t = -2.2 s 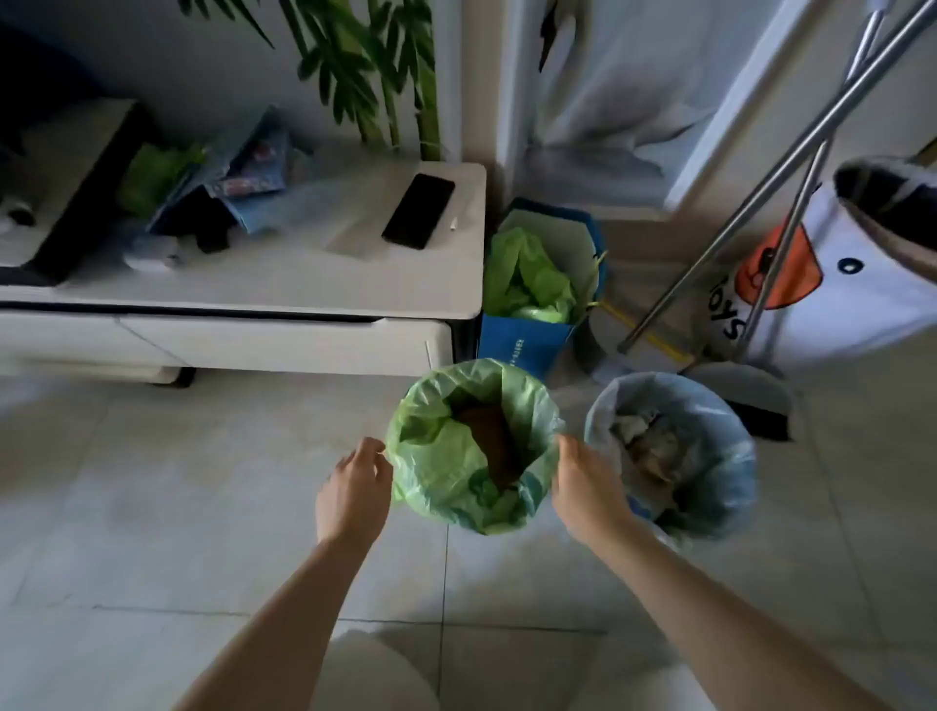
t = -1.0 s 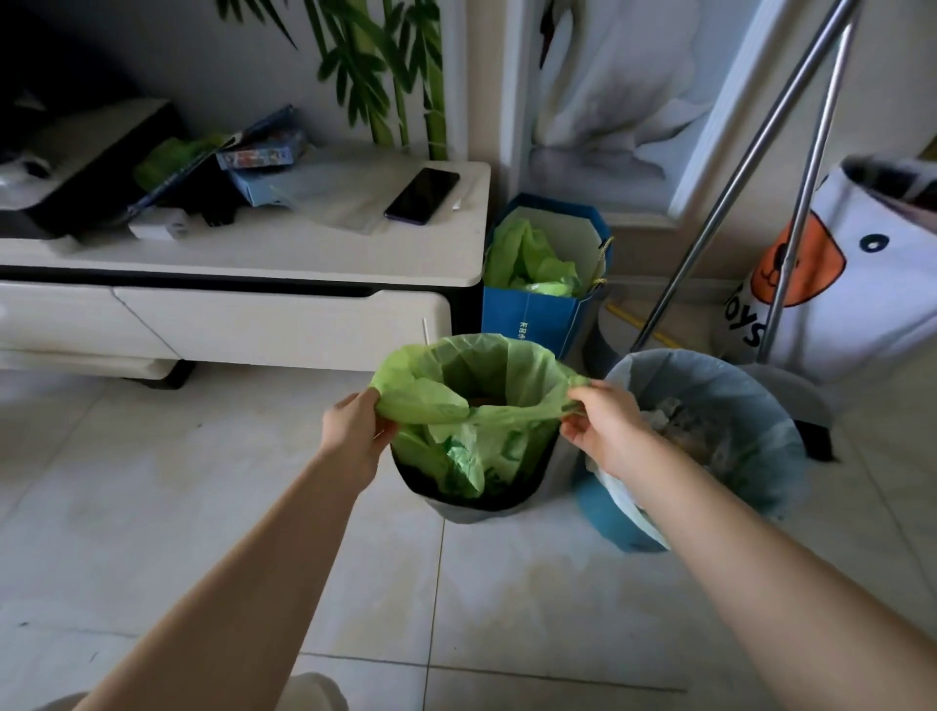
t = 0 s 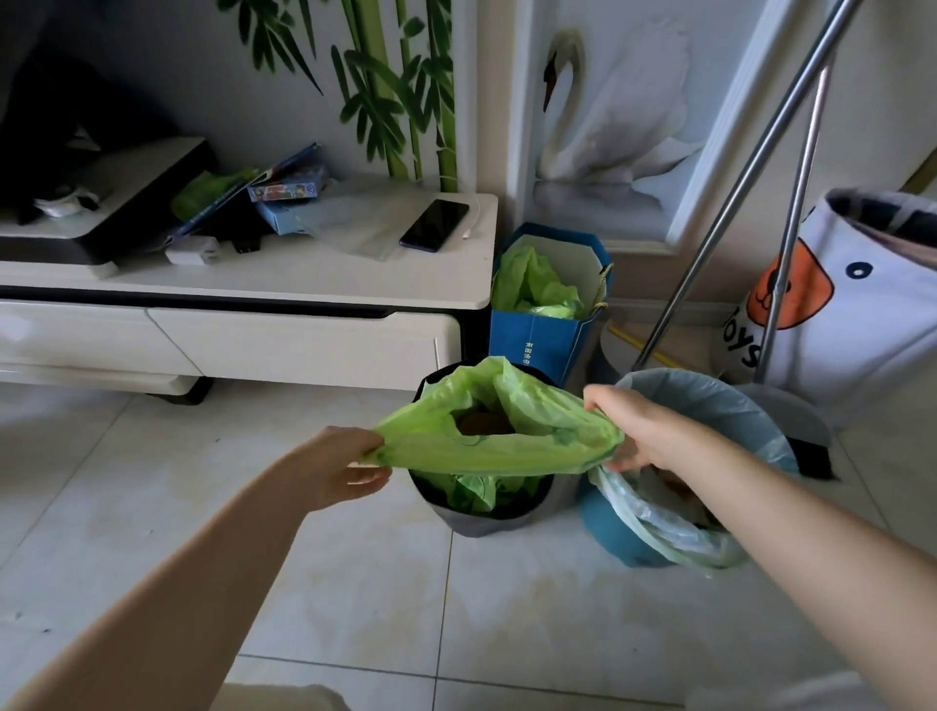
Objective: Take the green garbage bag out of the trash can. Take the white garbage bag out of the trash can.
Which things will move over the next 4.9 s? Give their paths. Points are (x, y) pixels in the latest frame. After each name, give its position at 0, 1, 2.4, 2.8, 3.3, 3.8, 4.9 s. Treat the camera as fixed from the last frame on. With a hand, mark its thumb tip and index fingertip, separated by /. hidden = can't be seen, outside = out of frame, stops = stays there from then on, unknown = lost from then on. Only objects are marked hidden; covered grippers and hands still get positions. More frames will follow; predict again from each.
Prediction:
green lemon-print garbage bag: (490, 435) (469, 368) (464, 603) (452, 594) (477, 593) (460, 566) (458, 583)
left hand: (384, 448)/(385, 447) (312, 214)/(311, 208) (281, 541)/(290, 502) (306, 575)/(300, 521) (333, 593)/(336, 517) (256, 522)/(275, 507) (403, 474)/(419, 449)
right hand: (586, 411)/(583, 422) (649, 199)/(630, 195) (700, 593)/(702, 606) (636, 640)/(645, 638) (574, 595)/(592, 618) (646, 514)/(653, 533) (702, 493)/(692, 506)

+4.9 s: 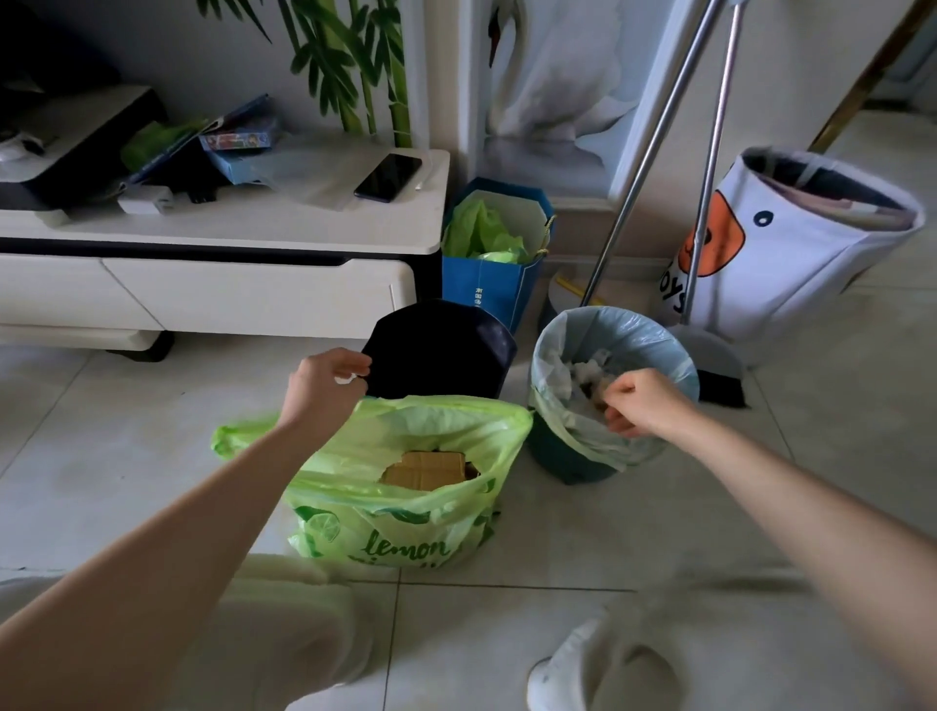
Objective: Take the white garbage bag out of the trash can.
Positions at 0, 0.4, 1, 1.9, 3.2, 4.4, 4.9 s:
white garbage bag with green print: (603, 381) (603, 381) (617, 376) (630, 370) (628, 345) (773, 337) (769, 561)
left hand: (356, 384)/(370, 364) (506, 374)/(512, 368) (546, 367)/(537, 377) (500, 350)/(497, 338) (562, 259)/(568, 269) (610, 44)/(625, 56) (588, 300)/(604, 313)
right hand: (610, 394)/(602, 405) (670, 431)/(674, 442) (681, 404)/(668, 410) (756, 396)/(758, 403) (704, 332)/(697, 328) outside outside

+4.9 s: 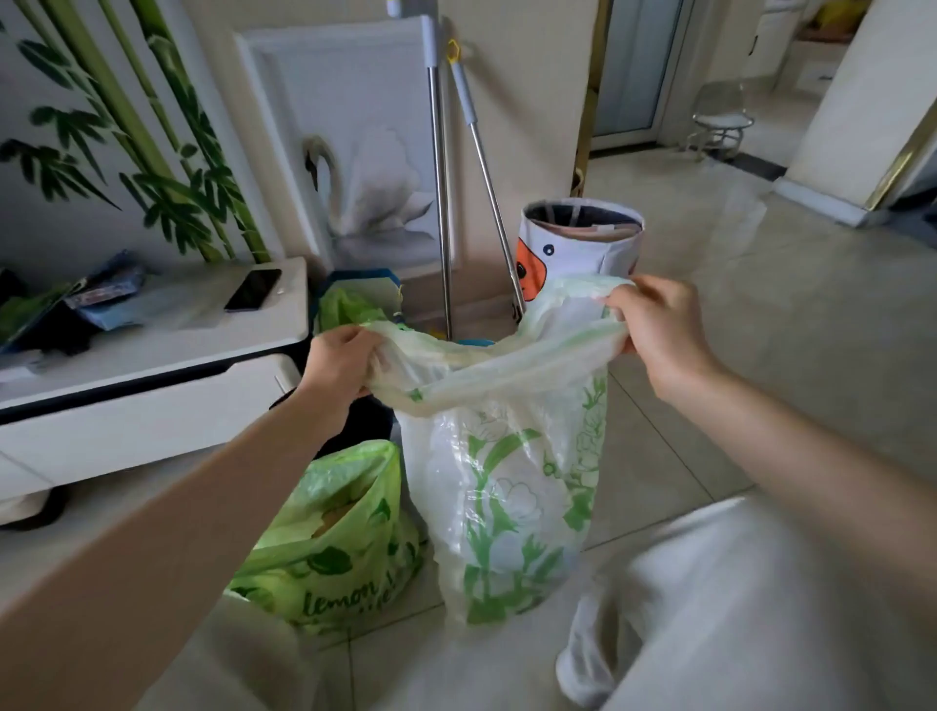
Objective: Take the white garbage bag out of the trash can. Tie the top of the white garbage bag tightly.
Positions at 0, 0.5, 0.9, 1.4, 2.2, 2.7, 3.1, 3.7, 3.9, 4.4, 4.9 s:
white garbage bag with green print: (502, 454) (466, 527) (459, 534) (463, 538) (442, 528) (456, 529) (457, 544) (453, 522) (463, 517) (477, 527) (462, 525)
left hand: (377, 338)/(386, 343) (357, 466)/(362, 477) (385, 476)/(356, 498) (400, 471)/(405, 461) (404, 433)/(405, 441) (411, 365)/(416, 373) (446, 375)/(449, 377) (468, 404)/(457, 384) (518, 466)/(502, 427) (489, 449)/(473, 480) (473, 437)/(492, 430)
right hand: (610, 298)/(620, 314) (588, 475)/(581, 481) (552, 484)/(563, 472) (564, 502)/(544, 513) (536, 482)/(529, 478) (519, 382)/(509, 381) (482, 373)/(467, 364) (468, 370)/(461, 369) (461, 370)/(458, 371) (460, 370)/(457, 368) (478, 338)/(467, 331)

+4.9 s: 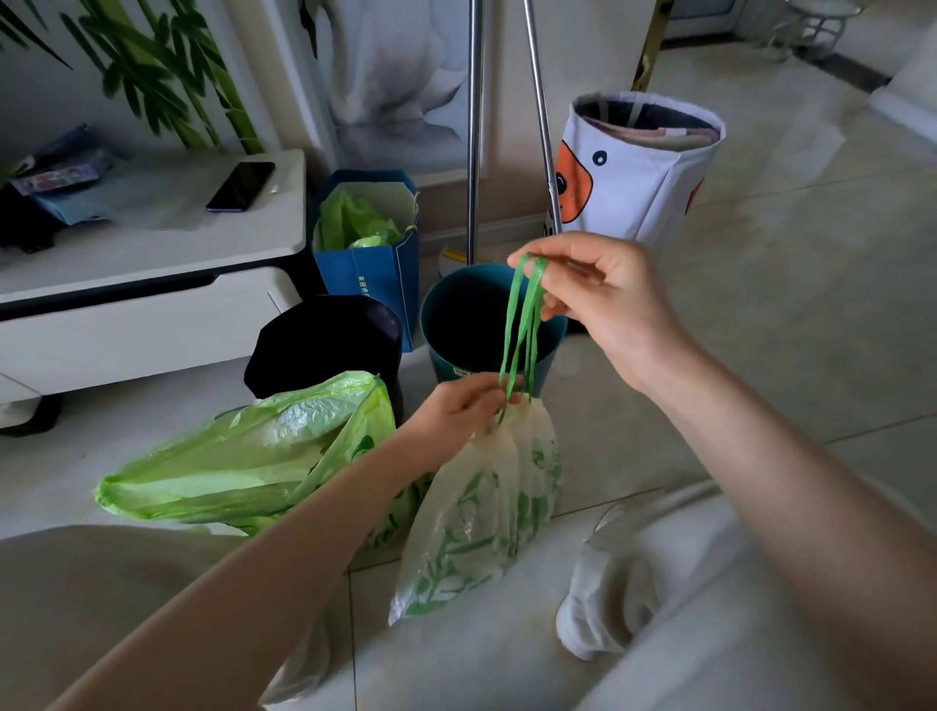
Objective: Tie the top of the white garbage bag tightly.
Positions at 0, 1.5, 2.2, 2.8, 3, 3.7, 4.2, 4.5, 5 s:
white garbage bag with green print: (483, 506) (473, 552) (469, 551) (469, 561) stops
left hand: (501, 392)/(524, 384) (485, 437)/(491, 457) (460, 438)/(473, 440) (449, 455)/(450, 449) (435, 457)/(433, 449) (448, 459)/(437, 458) (453, 466)/(441, 467) (445, 463)/(433, 463) (431, 465)/(427, 468)
right hand: (526, 266)/(511, 254) (467, 367)/(466, 337) (475, 458)/(462, 444) (454, 460)/(451, 455) (448, 465)/(446, 464) (455, 456)/(468, 469) (514, 449)/(531, 444) (531, 450)/(512, 420) (489, 458)/(491, 465)

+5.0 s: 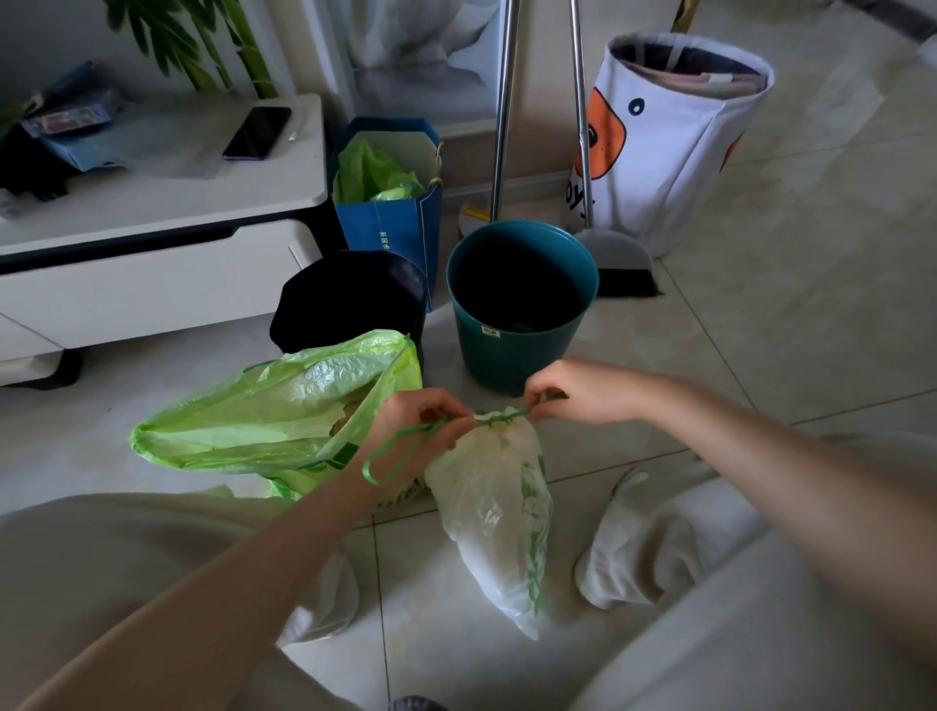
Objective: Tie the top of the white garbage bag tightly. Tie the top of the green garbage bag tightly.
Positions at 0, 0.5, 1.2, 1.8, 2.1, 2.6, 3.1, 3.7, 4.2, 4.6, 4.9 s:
green lemon-print garbage bag: (300, 413) (300, 413) (300, 413) (300, 413) (293, 428) (250, 485) (270, 523) (217, 601) (223, 626) (293, 556) (329, 526)
left hand: (471, 419)/(467, 422) (442, 429)/(448, 436) (252, 384)/(253, 385) (266, 397)/(266, 370) (276, 385)/(284, 390) (243, 415)/(233, 425) (210, 408)/(212, 415) (180, 337)/(188, 339) (250, 354)/(258, 335) (353, 454)/(321, 372) (394, 418)/(374, 417)
right hand: (528, 414)/(531, 420) (550, 421)/(554, 427) (421, 350)/(450, 367) (313, 443)/(335, 468) (330, 442)/(327, 453) (331, 419)/(342, 420) (374, 393)/(393, 407) (269, 308)/(274, 317) (263, 356)/(231, 340) (278, 371)/(254, 345) (305, 324)/(276, 330)

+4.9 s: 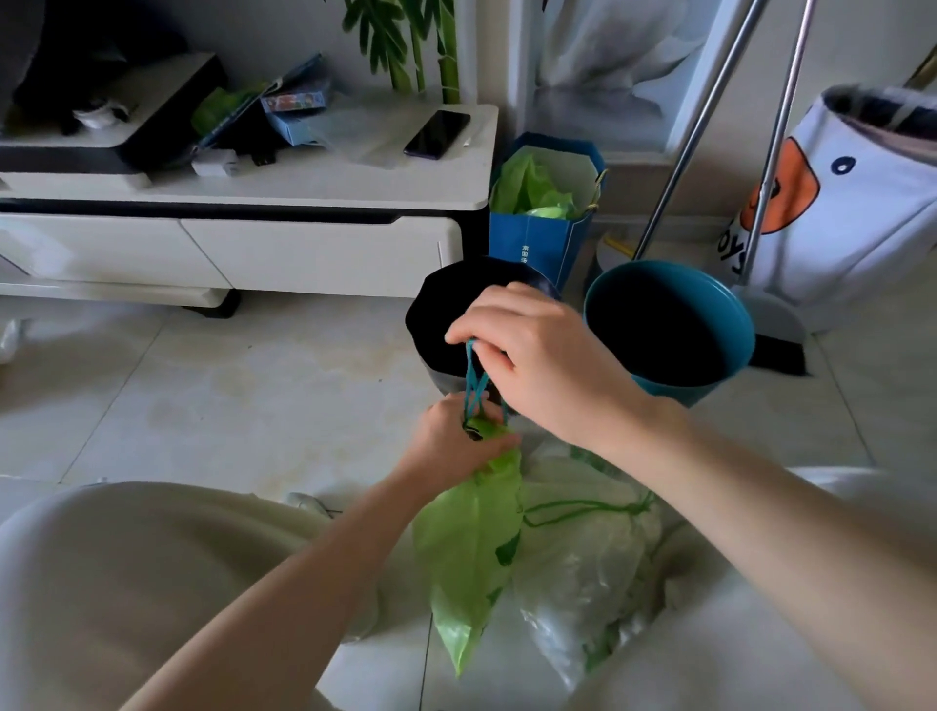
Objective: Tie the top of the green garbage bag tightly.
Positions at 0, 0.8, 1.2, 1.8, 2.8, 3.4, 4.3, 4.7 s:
green lemon-print garbage bag: (470, 535) (478, 558) (462, 559) (458, 563) (453, 567) stops
left hand: (520, 437)/(500, 430) (486, 439)/(458, 455) (470, 445)/(458, 435) (461, 446)/(470, 441) (473, 441)/(488, 455) (488, 454)/(475, 481) (466, 439)/(473, 452) (458, 460)/(471, 457)
right hand: (485, 331)/(456, 330) (492, 309)/(522, 348) (467, 350)/(467, 373) (515, 307)/(499, 328) (491, 323)/(477, 339) (474, 353)/(468, 324) (486, 454)/(475, 451) (457, 462)/(459, 464)

